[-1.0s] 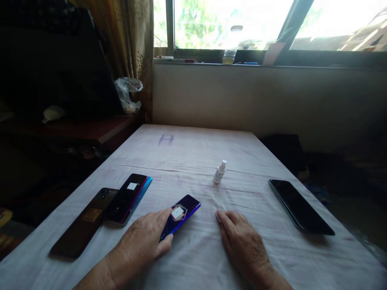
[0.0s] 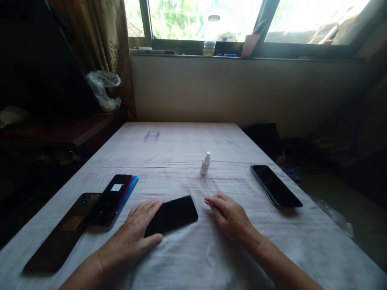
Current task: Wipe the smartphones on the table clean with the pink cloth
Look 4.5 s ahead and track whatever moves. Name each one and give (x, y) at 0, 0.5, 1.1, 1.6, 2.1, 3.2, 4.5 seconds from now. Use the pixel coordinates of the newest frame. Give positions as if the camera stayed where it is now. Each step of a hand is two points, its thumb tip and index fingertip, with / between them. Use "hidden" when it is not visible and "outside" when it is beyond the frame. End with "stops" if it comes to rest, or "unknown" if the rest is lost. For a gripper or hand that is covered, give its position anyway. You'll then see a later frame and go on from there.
pink cloth: (207, 201) (202, 205) (196, 209) hidden hidden hidden hidden
left hand: (153, 234)/(163, 204) (158, 230)/(163, 203) (159, 230)/(164, 204) (160, 230)/(165, 204) (160, 230)/(164, 204) (161, 229)/(165, 202) (159, 225)/(155, 203)
right hand: (212, 206)/(203, 203) (196, 200)/(189, 198) (203, 215)/(193, 211) (201, 210)/(191, 209) (196, 198)/(188, 198) (202, 210)/(190, 208) (200, 201)/(191, 196)

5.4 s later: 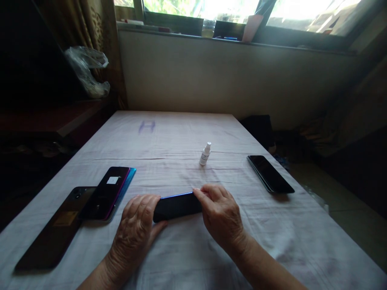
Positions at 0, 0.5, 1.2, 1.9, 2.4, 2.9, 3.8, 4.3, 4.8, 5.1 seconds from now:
pink cloth: hidden hidden (202, 199) (202, 200) (203, 198) (202, 197) (199, 191) hidden hidden hidden
left hand: (162, 214)/(161, 198) (163, 215)/(155, 193) (163, 216)/(158, 193) (169, 221)/(159, 201) stops
right hand: (203, 196)/(193, 189) (210, 188)/(202, 185) (210, 204)/(200, 198) (207, 205)/(200, 200) (207, 203)/(200, 198) (207, 199)/(199, 195) (202, 195)/(197, 192) (198, 194)/(192, 192) (195, 195)/(188, 192) (196, 191)/(190, 188)

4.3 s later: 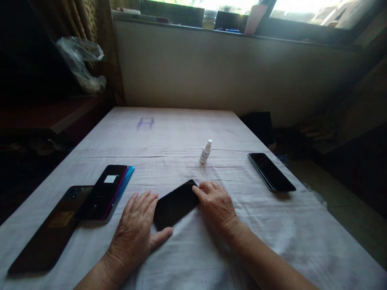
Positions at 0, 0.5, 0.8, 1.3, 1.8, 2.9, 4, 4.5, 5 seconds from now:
right hand: (198, 193)/(192, 191) (195, 194)/(188, 191) (196, 189)/(190, 186) (190, 191)/(184, 189) (195, 193)/(184, 194) (188, 187)/(179, 190) (189, 194)/(183, 198) (186, 193)/(178, 196) (198, 212)/(186, 215)

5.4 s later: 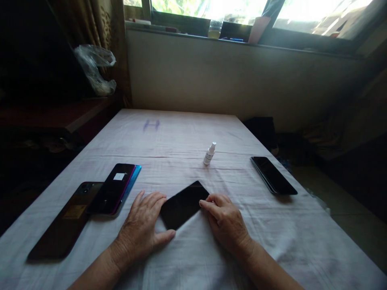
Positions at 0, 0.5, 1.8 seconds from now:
left hand: (170, 228)/(169, 201) (175, 230)/(172, 211) (172, 231)/(180, 207)
right hand: (209, 206)/(199, 203) (209, 205)/(200, 201) (193, 221)/(186, 220)

